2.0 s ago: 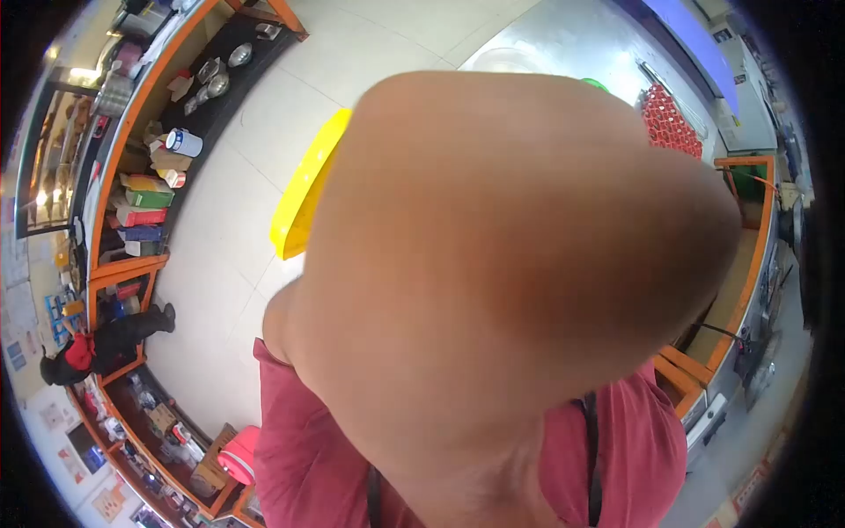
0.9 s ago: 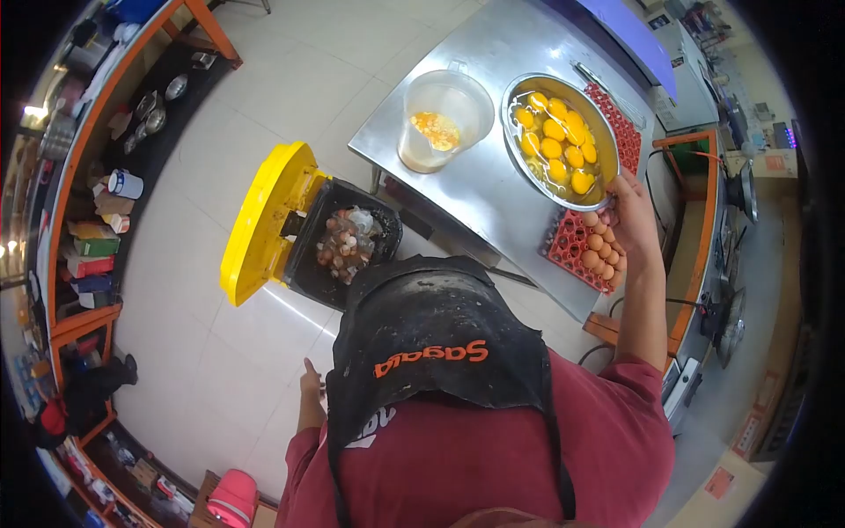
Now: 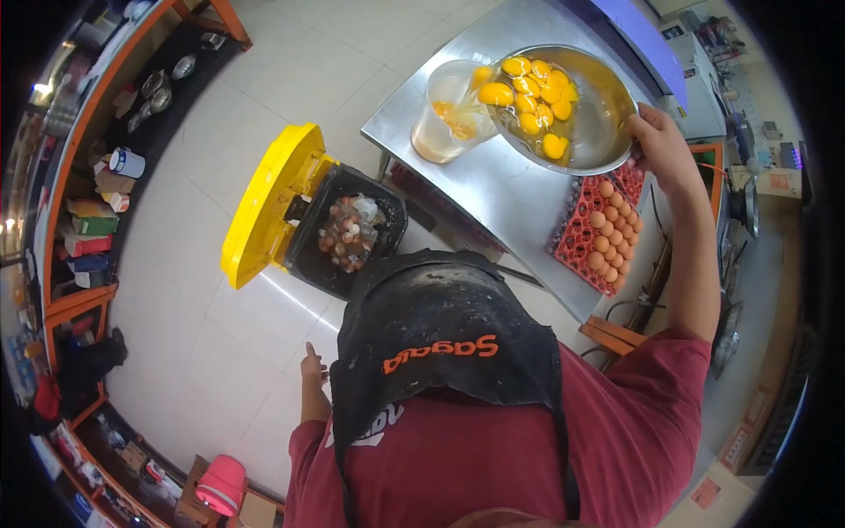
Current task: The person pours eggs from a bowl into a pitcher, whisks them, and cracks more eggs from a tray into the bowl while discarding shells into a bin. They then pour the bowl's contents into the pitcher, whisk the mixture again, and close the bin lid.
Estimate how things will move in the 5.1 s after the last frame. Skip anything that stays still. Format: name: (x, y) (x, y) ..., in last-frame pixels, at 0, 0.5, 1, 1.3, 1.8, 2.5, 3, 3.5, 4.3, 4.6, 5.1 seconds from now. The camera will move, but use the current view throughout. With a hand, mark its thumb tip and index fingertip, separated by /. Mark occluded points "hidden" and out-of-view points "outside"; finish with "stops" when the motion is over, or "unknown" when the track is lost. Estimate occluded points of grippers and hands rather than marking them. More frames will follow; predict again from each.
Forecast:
stainless steel bowl: (564, 110) (560, 95) (535, 79) (528, 87) (560, 134) (541, 183) stops
metal whisk: (619, 96) (619, 96) (619, 96) (619, 96) (619, 96) (619, 96) (613, 73) (687, 77) (528, 72) stops
left hand: (308, 340)/(322, 356) (311, 339)/(322, 355) (312, 341)/(322, 356) (314, 340)/(320, 354) (313, 328)/(317, 345) (366, 304)/(364, 321) (402, 390)/(393, 403) (409, 135)/(411, 135) (429, 73)/(421, 84) stops
right hand: (628, 120)/(617, 125) (618, 79)/(622, 92) (571, 31)/(577, 30) (546, 37)/(546, 29) (613, 143)/(605, 135) (621, 102)/(625, 102) (608, 69)/(606, 61) (724, 87)/(730, 65) (511, 21)/(507, 44) (507, 43)/(510, 71) (509, 37)/(513, 63)

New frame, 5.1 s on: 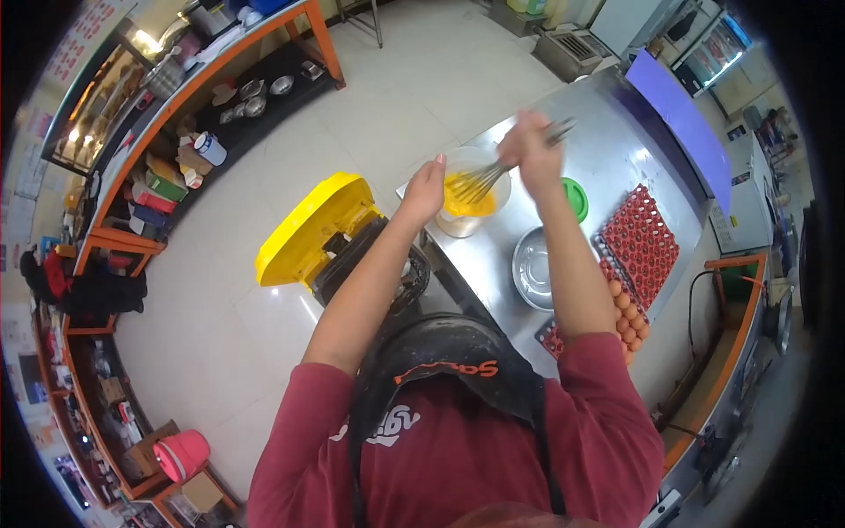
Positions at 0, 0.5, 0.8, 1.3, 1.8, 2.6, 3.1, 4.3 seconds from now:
clear plastic pitcher: (470, 191) (466, 193) (467, 203) (474, 205) (478, 209) (481, 214) (482, 220) (492, 226)
metal whisk: (507, 162) (494, 181) (496, 187) (506, 192) (517, 187) (516, 209) (511, 223) (531, 198)
left hand: (441, 157)/(441, 166) (447, 158)/(446, 169) (453, 159)/(453, 170) (465, 173)/(466, 182) (464, 170)/(464, 175) (471, 176)/(467, 180) (477, 181)/(471, 186) (480, 183)/(467, 194)
right hand: (498, 126)/(500, 150) (492, 153)/(501, 179) (495, 158)/(495, 174) (515, 161)/(522, 179) (524, 157)/(532, 176) (517, 178)/(520, 203) (520, 184)/(524, 201) (537, 170)/(543, 188)

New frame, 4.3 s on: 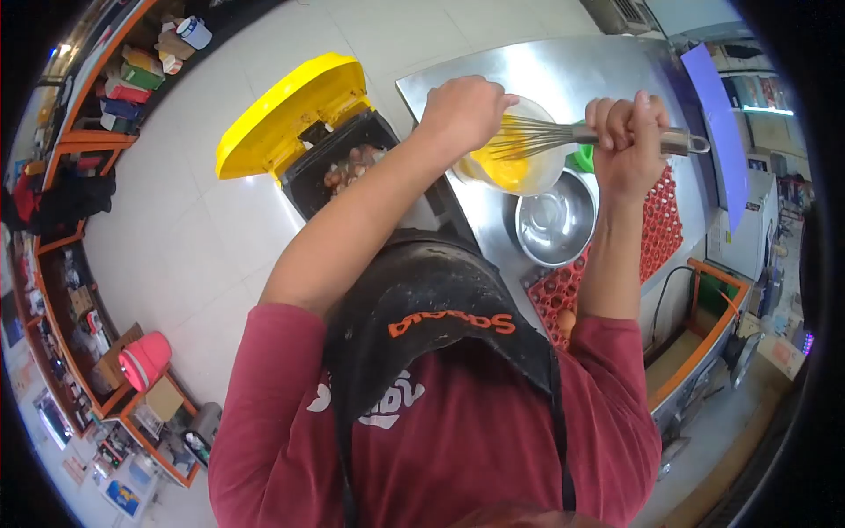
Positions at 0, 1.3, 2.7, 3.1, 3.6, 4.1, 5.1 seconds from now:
clear plastic pitcher: (511, 149) (501, 127) (511, 118) (512, 123) (511, 124) stops
metal whisk: (584, 136) (552, 151) (561, 124) (589, 125) (607, 133) (609, 132) (574, 110)
left hand: (512, 95)/(490, 104) (506, 81)/(486, 87) (511, 71)/(493, 73) (514, 76)/(497, 76) stops
right hand: (602, 106)/(601, 130) (566, 103)/(572, 139) (569, 82)/(564, 113) (600, 89)/(591, 104) (589, 100)/(585, 129) (599, 94)/(593, 105) (574, 77)/(566, 81)

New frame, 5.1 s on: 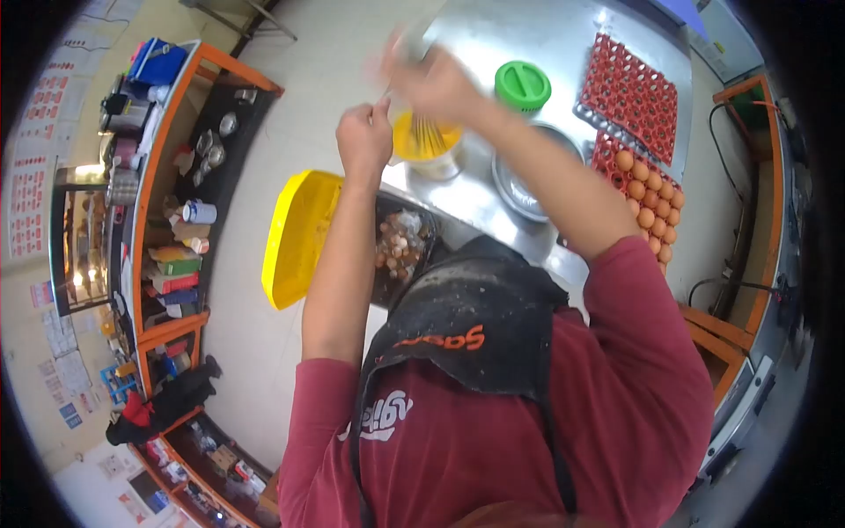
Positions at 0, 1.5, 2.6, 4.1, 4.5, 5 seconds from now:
clear plastic pitcher: (426, 137) (414, 120) stops
metal whisk: (420, 92) (394, 137) stops
brown egg: (618, 200) (618, 200) (619, 200) (601, 212) (554, 180) (556, 160)
brown egg: (622, 250) (622, 250) (629, 252) (618, 223) hidden hidden
left hand: (385, 102)/(379, 118) (357, 92)/(370, 104) (620, 200)/(616, 193) (603, 229)/(601, 196) (556, 196)/(552, 154) (559, 177)/(552, 149)
right hand: (391, 75)/(396, 80) (392, 170)/(407, 101) (631, 265)/(641, 246) (615, 233)/(624, 212) (568, 188)/(561, 165) (558, 175)/(555, 147)

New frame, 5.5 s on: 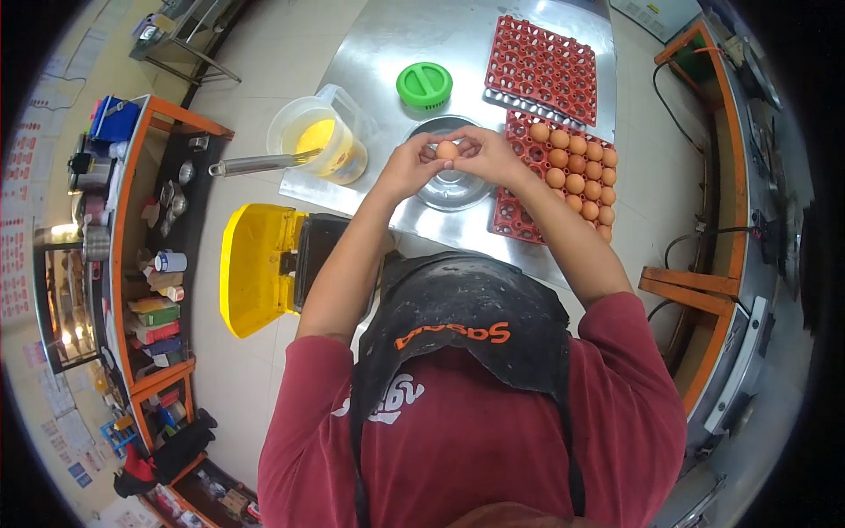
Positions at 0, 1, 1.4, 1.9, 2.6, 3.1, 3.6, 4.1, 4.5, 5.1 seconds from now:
brown egg: (448, 150) (443, 160) (434, 158) (430, 151) hidden hidden hidden hidden hidden hidden
brown egg: hidden hidden hidden hidden (518, 193) (542, 194) (552, 181) (560, 187) (550, 186) (474, 170)
brown egg: (553, 198) (553, 198) (553, 198) (553, 198) (553, 198) (556, 199) (581, 186) (589, 182) (583, 183) (539, 193)
left hand: (451, 164)/(445, 142) (462, 160)/(459, 153) (453, 155)/(455, 146) (445, 150)/(437, 125) (323, 268)/(313, 260) (529, 205)/(536, 182) (557, 198)/(552, 176) (564, 207)/(558, 181) (554, 208)/(547, 178) (467, 172)/(467, 158)
right hand: (452, 162)/(449, 141) (466, 156)/(457, 133) (464, 153)/(458, 130) (461, 152)/(465, 126) (414, 218)/(405, 204) (558, 209)/(556, 189) (590, 191)/(594, 176) (586, 193)/(606, 179) (608, 185)/(596, 180) (477, 157)/(478, 163)

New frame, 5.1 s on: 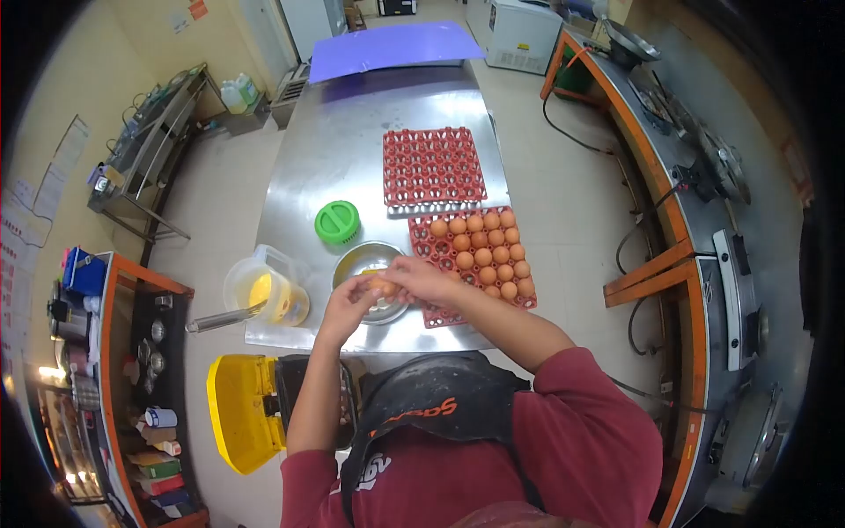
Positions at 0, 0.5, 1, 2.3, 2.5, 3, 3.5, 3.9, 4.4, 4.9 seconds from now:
brown egg: (380, 285) (350, 289) (361, 286) hidden hidden hidden hidden hidden hidden hidden
brown egg: (469, 279) (469, 279) (469, 279) (469, 279) (469, 279) (454, 272) (444, 271) (426, 270) (368, 287) (372, 285)
brown egg: (487, 275) (487, 275) (487, 275) (481, 273) (481, 273) (485, 263) (461, 264) (468, 279) hidden hidden
left hand: (378, 288)/(377, 276) (355, 297)/(347, 286) (365, 297)/(359, 282) (354, 375)/(344, 373) (425, 320)/(417, 303) (456, 286)/(454, 265) (458, 282)/(449, 265) (438, 284)/(431, 261) (375, 301)/(363, 276) (368, 289)/(362, 286)
right hand: (383, 274)/(387, 277) (355, 299)/(352, 282) (365, 289)/(358, 275) (465, 264)/(459, 255) (463, 258)/(463, 250) (486, 265)/(491, 259) (456, 270)/(473, 251) (465, 283)/(470, 263) (374, 293)/(371, 276) (380, 277)/(381, 266)

